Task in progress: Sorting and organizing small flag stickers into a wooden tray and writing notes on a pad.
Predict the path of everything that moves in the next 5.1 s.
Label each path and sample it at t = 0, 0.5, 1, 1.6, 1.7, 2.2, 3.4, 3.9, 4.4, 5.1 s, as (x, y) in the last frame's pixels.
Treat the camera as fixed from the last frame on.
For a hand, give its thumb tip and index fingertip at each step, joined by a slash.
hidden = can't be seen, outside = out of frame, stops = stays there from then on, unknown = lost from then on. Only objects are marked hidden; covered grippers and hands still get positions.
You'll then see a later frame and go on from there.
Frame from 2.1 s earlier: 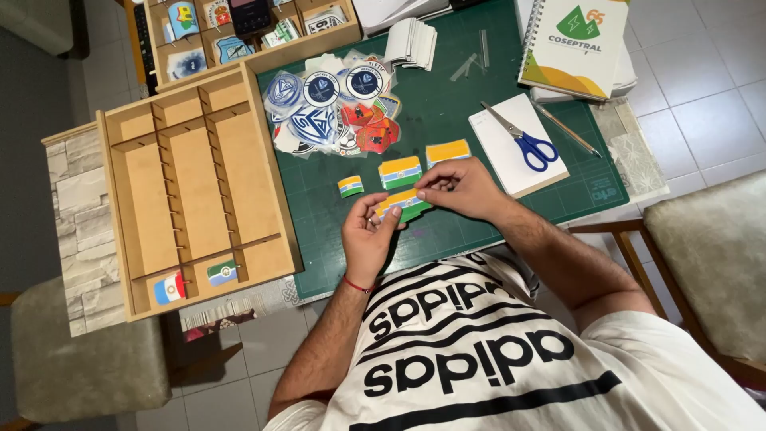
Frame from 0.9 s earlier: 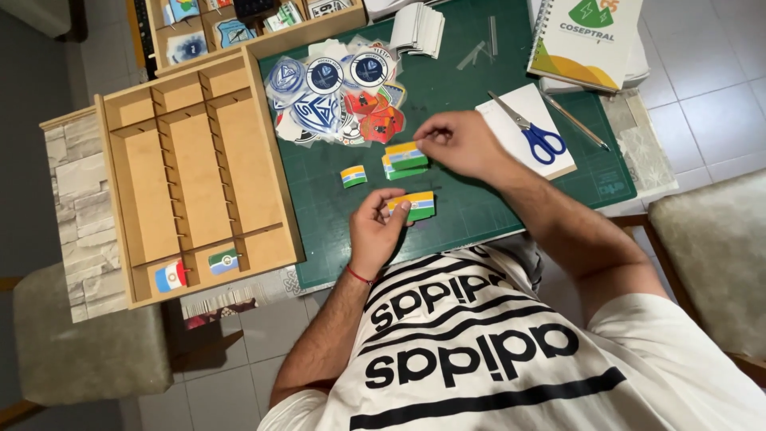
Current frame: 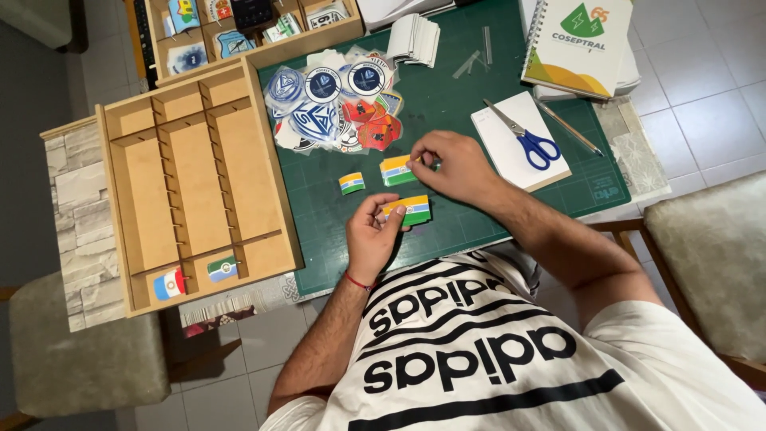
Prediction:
yellow, blue and green flag sticker: (408, 210) (405, 209) (408, 206) (407, 202) (407, 202) (408, 203) (400, 167) stops
yellow, blue and green flag sticker: hidden hidden hidden hidden hidden hidden (407, 207) (405, 205) (407, 204) (403, 188)
left hand: (399, 208)/(394, 196) (396, 208)/(391, 195) (394, 208)/(390, 192) (389, 206)/(386, 192) (390, 206)/(386, 193) (389, 207)/(386, 193) (396, 205)/(392, 194) (384, 203)/(387, 192) (384, 202)/(388, 190) (375, 201)/(376, 186)
right hand: (413, 163)/(414, 159) (419, 202)/(415, 189) (422, 196)/(418, 186) (424, 196)/(420, 180) (425, 193)/(421, 182) (425, 191)/(421, 183) (416, 156)/(417, 152) (406, 167)/(408, 162) (411, 192)/(407, 190) (415, 169)/(412, 167)

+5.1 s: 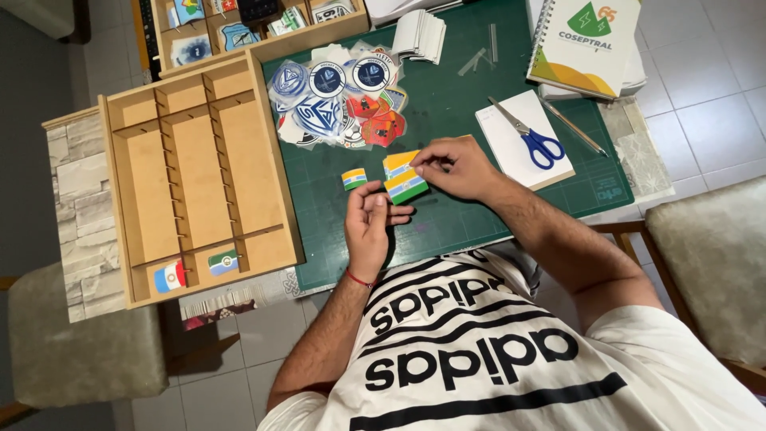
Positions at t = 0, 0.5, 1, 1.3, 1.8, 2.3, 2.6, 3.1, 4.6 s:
yellow, blue and green flag sticker: (406, 186) (402, 166) stops
stack of small flag stickers: (354, 180) (354, 180) (354, 180) (354, 180) (354, 180) (358, 181) (362, 196) (422, 198) (358, 181)
left hand: (377, 198)/(379, 184) (391, 202)/(387, 192) (392, 201)/(387, 192) (391, 203)/(387, 195) (407, 217)/(413, 210) (360, 191)/(350, 170) (379, 192)/(373, 188) (412, 190)/(405, 188) (361, 181)/(352, 178)
right hand: (418, 168)/(415, 166) (418, 153)/(415, 148) (419, 155)/(422, 152) (469, 117)/(475, 108) (532, 136)/(535, 118) (505, 165)/(508, 148) (446, 212)/(442, 191) (425, 206)/(417, 191) (578, 145)/(580, 127)

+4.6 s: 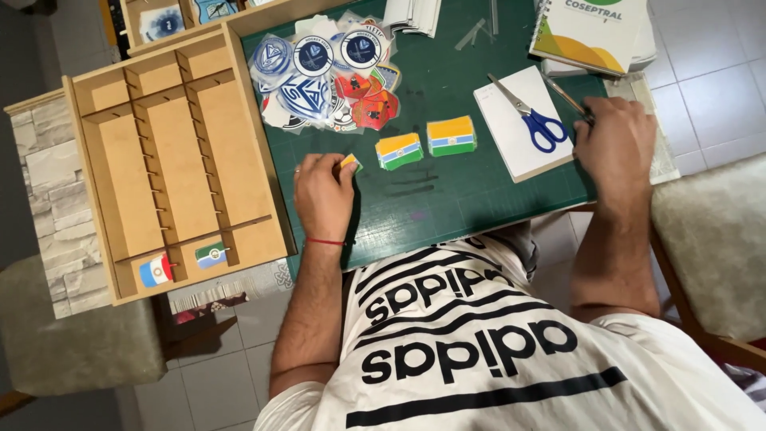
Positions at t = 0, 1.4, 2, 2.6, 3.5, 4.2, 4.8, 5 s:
blue-handled scissors: (530, 115) (579, 98) (600, 115) stops
orange and clear pen: (572, 103) (580, 74) (579, 61) (547, 76) stops
left hand: (352, 164)/(343, 161) (507, 234)/(515, 167) (506, 232)/(514, 168) (506, 230)/(515, 167) (529, 225)/(512, 145) (525, 193)/(501, 129) stops
right hand: (582, 122)/(585, 102) (571, 114)/(586, 106) (530, 71)/(512, 78) (494, 102)/(492, 95) (500, 94)/(494, 87) (494, 100)/(492, 94) stops

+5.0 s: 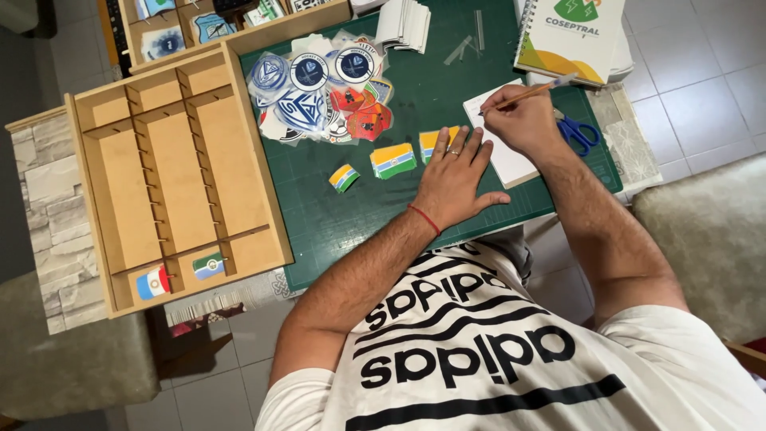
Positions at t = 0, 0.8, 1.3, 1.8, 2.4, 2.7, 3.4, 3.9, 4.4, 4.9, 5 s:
orange and clear pen: (525, 95) (530, 92) (537, 93) (533, 92) (536, 92) (535, 92) (538, 90) (545, 93) (525, 104) stops
right hand: (484, 115)/(482, 111) (488, 113)/(484, 110) (500, 110)/(491, 108) (495, 112)/(488, 112) (500, 112)/(491, 108) (498, 112)/(491, 109) (500, 111)/(494, 110) (506, 107)/(494, 103) (482, 124)/(479, 119) stops

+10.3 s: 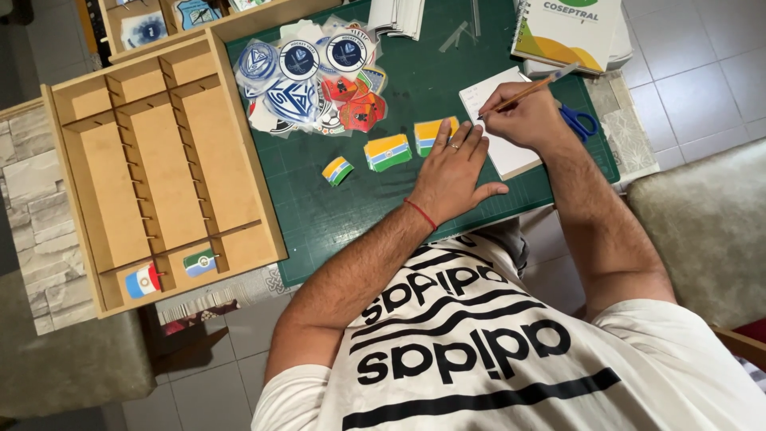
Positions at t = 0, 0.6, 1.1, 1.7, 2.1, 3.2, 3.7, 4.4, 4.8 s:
orange and clear pen: (527, 91) (529, 90) (530, 88) (530, 86) (536, 84) (535, 82) (542, 68) (499, 93) (499, 93)
left hand: (512, 189)/(486, 138) (509, 189)/(486, 138) (508, 189)/(486, 139) (509, 188)/(485, 138) (509, 189)/(485, 138) (508, 189)/(485, 137) (505, 191)/(484, 139) (430, 153)/(426, 128) (430, 156)/(423, 121)
right hand: (487, 115)/(481, 111) (490, 116)/(485, 115) (493, 114)/(485, 113) (494, 114)/(487, 112) (496, 110)/(489, 109) (498, 110)/(492, 111) (522, 87)/(522, 114) (514, 117)/(528, 111) (511, 129)/(517, 126)

